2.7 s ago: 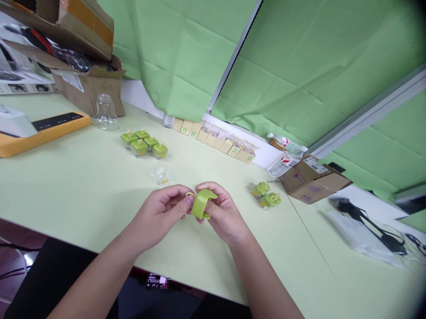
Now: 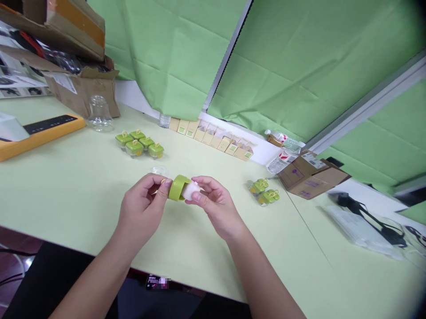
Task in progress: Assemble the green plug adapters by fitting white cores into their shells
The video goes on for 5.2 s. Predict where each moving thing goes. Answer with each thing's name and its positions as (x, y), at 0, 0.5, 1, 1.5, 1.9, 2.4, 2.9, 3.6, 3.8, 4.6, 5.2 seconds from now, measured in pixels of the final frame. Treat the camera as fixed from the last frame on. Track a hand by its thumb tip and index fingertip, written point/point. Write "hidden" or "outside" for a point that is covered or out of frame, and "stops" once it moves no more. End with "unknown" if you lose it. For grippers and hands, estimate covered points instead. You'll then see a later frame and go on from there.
green plastic shell with yellow loop: (178, 188) (176, 189) (175, 189) (173, 190) (173, 190) (173, 189) (175, 188) (174, 186) (177, 190) (173, 191) (181, 200)
white plastic core: (191, 191) (185, 193) (184, 193) (183, 193) (182, 195) (182, 192) (180, 193) (178, 192) (182, 196) (180, 199) (186, 209)
left hand: (170, 182)/(171, 186) (169, 181)/(168, 190) (170, 180)/(171, 187) (170, 182)/(169, 191) (170, 181)/(169, 190) (170, 180)/(172, 185) (169, 179)/(179, 178) (170, 178)/(179, 178) (176, 182)/(178, 181) (170, 181)/(172, 179) (179, 190)/(184, 191)
right hand: (193, 195)/(193, 182) (182, 201)/(186, 182) (178, 208)/(189, 186) (178, 205)/(186, 185) (178, 205)/(184, 186) (181, 203)/(185, 185) (182, 203)/(186, 185) (179, 204)/(185, 187) (178, 204)/(189, 183) (180, 205)/(183, 187) (187, 197)/(183, 187)

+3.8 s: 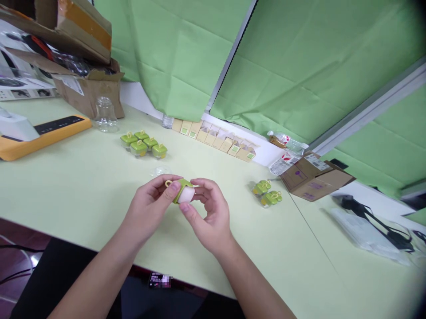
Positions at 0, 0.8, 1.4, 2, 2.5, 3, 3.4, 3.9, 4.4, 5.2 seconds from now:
green plastic shell with yellow loop: (181, 190) (177, 191) (184, 200) (209, 182) (203, 185) (198, 188) (189, 197) (188, 199) (192, 198) (246, 190)
white plastic core: (186, 196) (184, 198) (189, 208) (195, 198) (198, 192) hidden hidden hidden hidden hidden
clear plastic cup base: hidden hidden hidden hidden (180, 189) (188, 202) (188, 207) (187, 208) (191, 207) (245, 196)
left hand: (180, 182)/(182, 181) (174, 181)/(176, 180) (183, 190)/(187, 191) (175, 190)/(170, 171) (175, 197)/(182, 194) (187, 206)/(187, 182) (183, 206)/(192, 193) (187, 207)/(192, 196) (188, 206)/(190, 192) (186, 206)/(186, 193)
right hand: (182, 204)/(193, 183) (184, 205)/(187, 187) (191, 197)/(186, 187) (204, 181)/(209, 178) (200, 182)/(204, 180) (191, 193)/(200, 186) (184, 205)/(187, 195) (190, 197)/(187, 198) (193, 194)/(190, 195) (251, 185)/(250, 187)

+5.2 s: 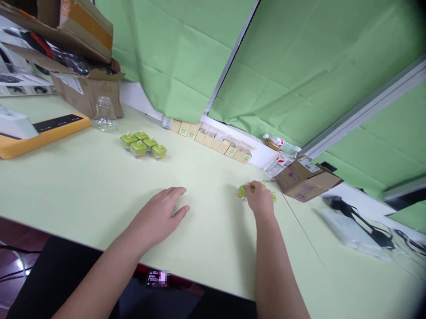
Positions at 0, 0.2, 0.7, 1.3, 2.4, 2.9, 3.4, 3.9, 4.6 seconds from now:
green plastic shell with yellow loop: (243, 191) (245, 190) (252, 188) (261, 185) stops
green plastic shell: (159, 151) (159, 151) (159, 151) (158, 149) (189, 203) (188, 202) (208, 187) (197, 188) (193, 201)
white plastic core: hidden hidden hidden hidden hidden hidden (202, 191) (196, 195) (192, 207)
clear plastic cup base: (158, 158) (158, 158) (158, 158) hidden (186, 211) (185, 209) (170, 185) (167, 181) (167, 181)
small yellow plastic loop: hidden hidden hidden hidden (192, 195) (191, 196) (194, 188) (197, 181) hidden
left hand: (186, 205)/(186, 193) (186, 205)/(186, 193) (186, 206)/(186, 194) (174, 186)/(174, 192) (187, 210)/(193, 196) (188, 211)/(192, 198) (174, 193)/(170, 173) (183, 199)/(182, 189) (184, 210)/(204, 191)
right hand: (248, 186)/(246, 188) (254, 189)/(253, 191) (257, 182)/(256, 184) (154, 151)/(165, 143) (190, 196)/(190, 197) (189, 198)/(190, 199) (211, 181)/(211, 184) (198, 191)/(195, 182) (192, 203)/(188, 201)

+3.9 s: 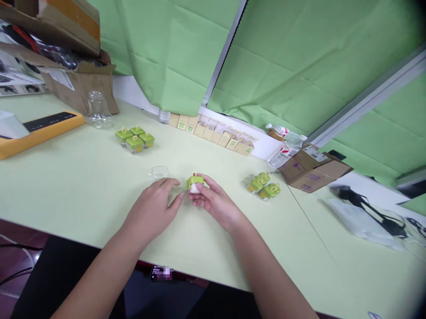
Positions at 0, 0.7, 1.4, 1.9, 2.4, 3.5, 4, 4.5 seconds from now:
green plastic shell: (195, 182) (191, 195) (182, 205) (179, 185) (178, 184) (179, 185) (183, 187) (186, 191)
white plastic core: (194, 189) (190, 202) (194, 204) (199, 193) (197, 186) (205, 182) hidden hidden
left hand: (181, 194)/(181, 184) (182, 205)/(202, 185) (184, 209)/(206, 189) (180, 197)/(190, 177) (180, 195)/(189, 176) (183, 195)/(189, 176) (185, 197)/(192, 177) (185, 198)/(200, 179)
right hand: (196, 185)/(193, 176) (190, 198)/(186, 196) (194, 199)/(191, 199) (200, 190)/(189, 184) (194, 186)/(193, 179) (201, 184)/(203, 177) (197, 188)/(192, 186) (189, 190)/(185, 190)

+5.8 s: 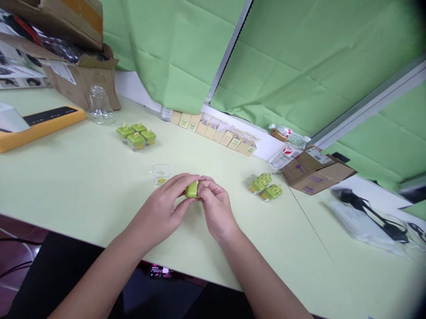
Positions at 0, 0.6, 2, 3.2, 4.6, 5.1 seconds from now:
green plastic shell: (192, 189) (184, 186) (189, 189) (195, 194) (198, 191) (200, 193)
small yellow plastic loop: hidden (203, 183) (196, 191) hidden hidden hidden
left hand: (190, 197)/(201, 178) (186, 195)/(191, 176) (188, 199)/(196, 181) (186, 199)/(201, 181) (193, 200)/(194, 189) (193, 200)/(195, 192)

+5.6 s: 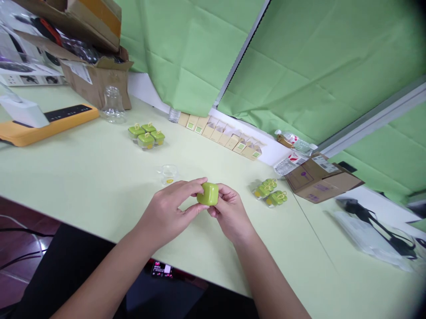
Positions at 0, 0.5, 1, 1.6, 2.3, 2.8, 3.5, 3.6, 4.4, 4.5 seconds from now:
green plastic shell: (208, 194) (207, 193) (211, 189) (207, 195) (206, 197) (200, 189) (183, 174) (183, 175) (192, 182) (193, 182)
small yellow plastic loop: hidden hidden (201, 188) hidden hidden (188, 179) hidden hidden (180, 175) (180, 175)
left hand: (202, 202)/(207, 192) (202, 203)/(206, 188) (201, 198)/(205, 187) (196, 194)/(202, 192) (196, 190)/(199, 189) (194, 181)/(195, 184) (180, 173)/(182, 170) (181, 173)/(182, 170) (187, 177)/(186, 178) (187, 177)/(186, 178)
right hand: (206, 193)/(204, 194) (209, 195)/(203, 192) (207, 192)/(206, 189) (201, 202)/(203, 183) (206, 198)/(204, 187) (216, 192)/(215, 166) (212, 185)/(218, 176) (216, 186)/(221, 176) (218, 185)/(216, 171) (218, 185)/(216, 172)

